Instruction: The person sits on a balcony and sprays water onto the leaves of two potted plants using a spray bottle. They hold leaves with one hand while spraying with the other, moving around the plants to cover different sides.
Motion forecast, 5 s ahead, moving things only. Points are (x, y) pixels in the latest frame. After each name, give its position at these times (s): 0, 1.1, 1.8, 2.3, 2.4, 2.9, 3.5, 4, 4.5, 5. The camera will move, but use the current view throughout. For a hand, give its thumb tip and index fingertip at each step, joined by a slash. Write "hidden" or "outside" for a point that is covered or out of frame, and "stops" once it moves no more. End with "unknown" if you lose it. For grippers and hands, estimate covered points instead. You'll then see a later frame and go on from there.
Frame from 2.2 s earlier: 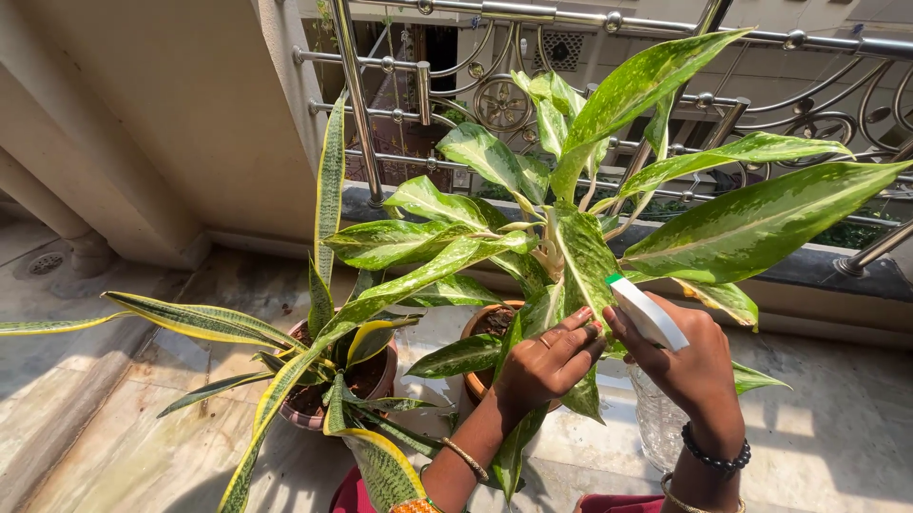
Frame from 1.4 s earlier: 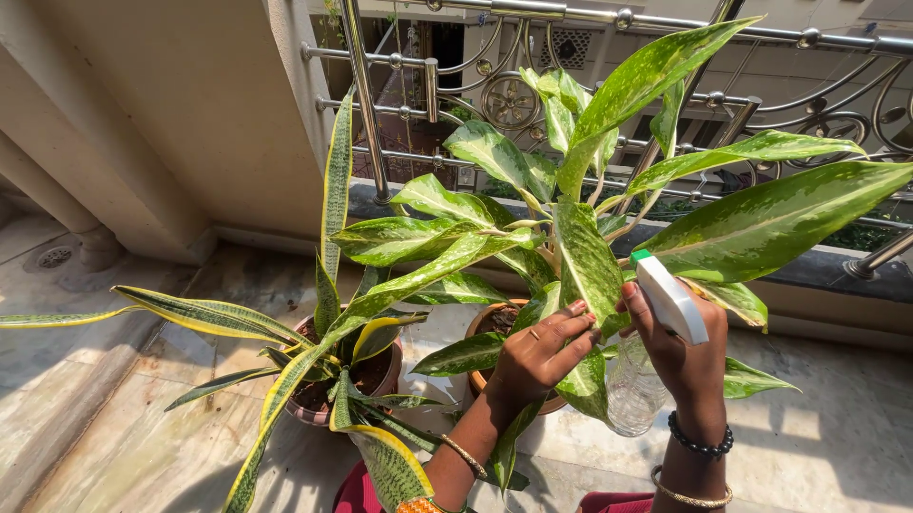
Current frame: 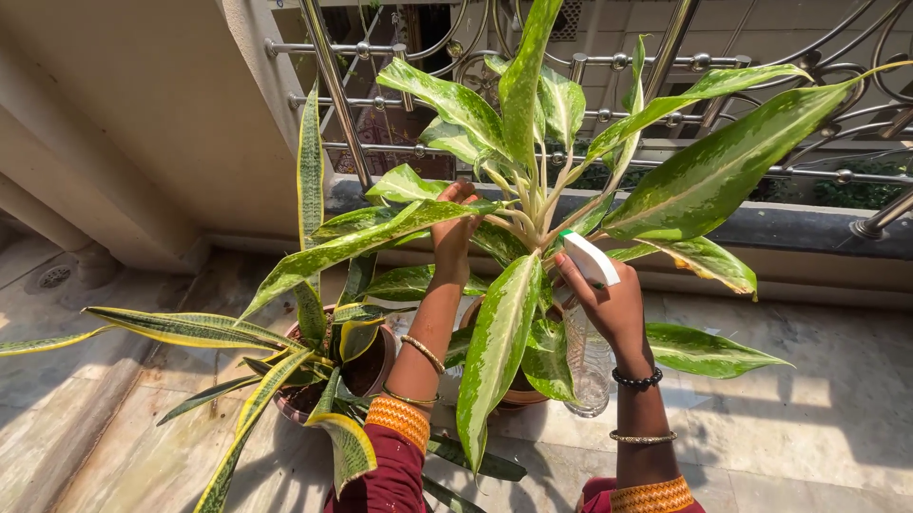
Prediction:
clear spray bottle with white and green nozzle: (585, 328) (555, 302) (553, 304) (555, 306) (555, 306) (563, 311) (564, 305) (567, 302) (578, 302) (580, 308)
left hand: (470, 197)/(460, 181) (505, 209)/(500, 192) (503, 207)/(502, 200) (498, 212)/(500, 198) (498, 212)/(500, 197) (502, 217)/(500, 197) (503, 195)/(500, 173) (515, 217)/(519, 185) (502, 200)/(500, 178) (483, 215)/(491, 215)
right hand: (558, 261)/(559, 263) (528, 241)/(525, 242) (526, 241)/(524, 251) (529, 242)/(527, 240) (529, 241)/(528, 250) (533, 244)/(534, 230) (547, 234)/(545, 249) (551, 233)/(552, 244) (566, 230)/(566, 237) (573, 237)/(572, 246)

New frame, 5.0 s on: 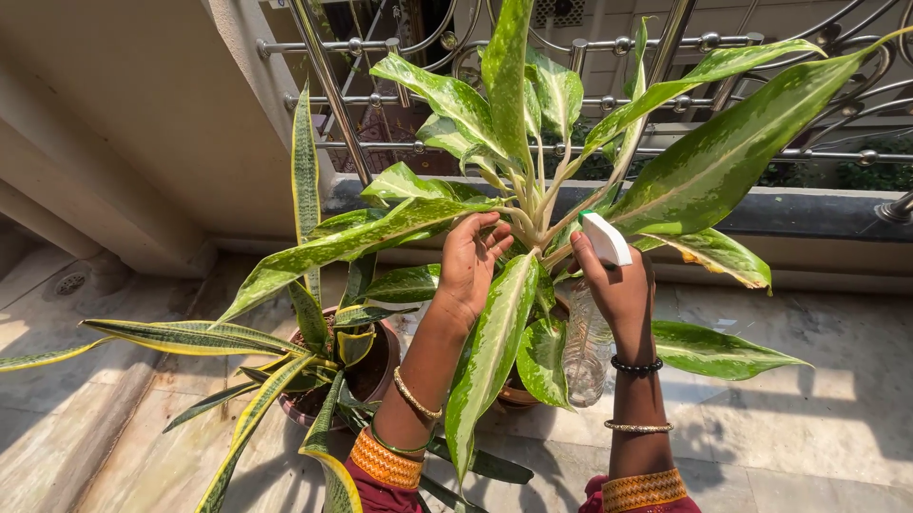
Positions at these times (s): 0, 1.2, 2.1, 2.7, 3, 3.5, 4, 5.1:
clear spray bottle with white and green nozzle: (586, 313) (607, 336) (635, 328) (630, 332) (628, 330) (612, 318) (605, 305) (602, 300)
left hand: (484, 218)/(492, 218) (554, 141)/(555, 135) (563, 104)/(546, 120) (564, 111)/(535, 104) (557, 117)/(545, 116) (549, 116)/(554, 122) (547, 109)/(548, 113) (557, 109)/(567, 115)
right hand: (577, 239)/(576, 248) (580, 259)/(581, 260) (603, 253)/(604, 261) (592, 261)/(591, 260) (595, 264)/(593, 262) (592, 241)/(589, 255) (593, 231)/(591, 238) (585, 240)/(584, 226)

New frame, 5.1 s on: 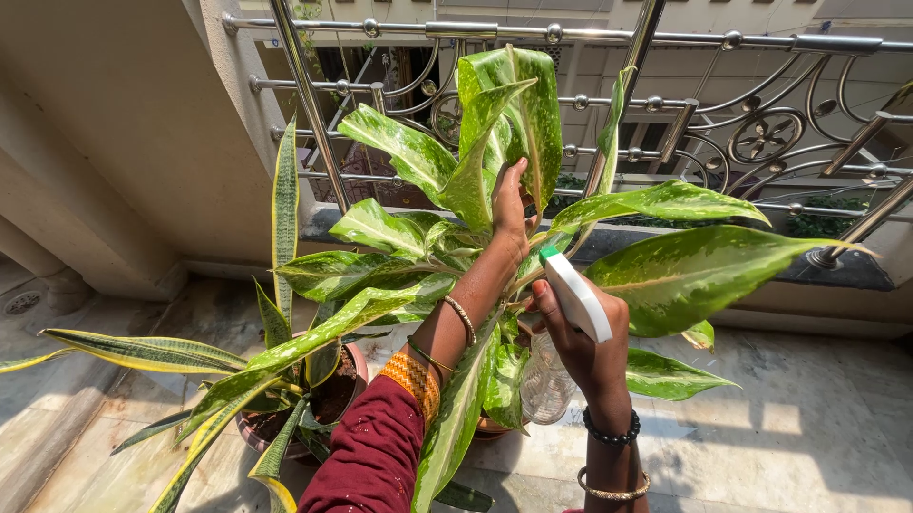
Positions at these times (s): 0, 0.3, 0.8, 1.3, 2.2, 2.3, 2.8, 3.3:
clear spray bottle with white and green nozzle: (553, 343) (555, 338) (554, 334) (556, 321) (560, 345) (558, 341) stops
left hand: (522, 160)/(531, 166) (527, 168)/(532, 170) (531, 176)/(531, 164) (532, 180)/(538, 172) (549, 192)/(512, 170) (548, 191)/(505, 174) (531, 190)/(530, 178) (530, 187)/(528, 177)

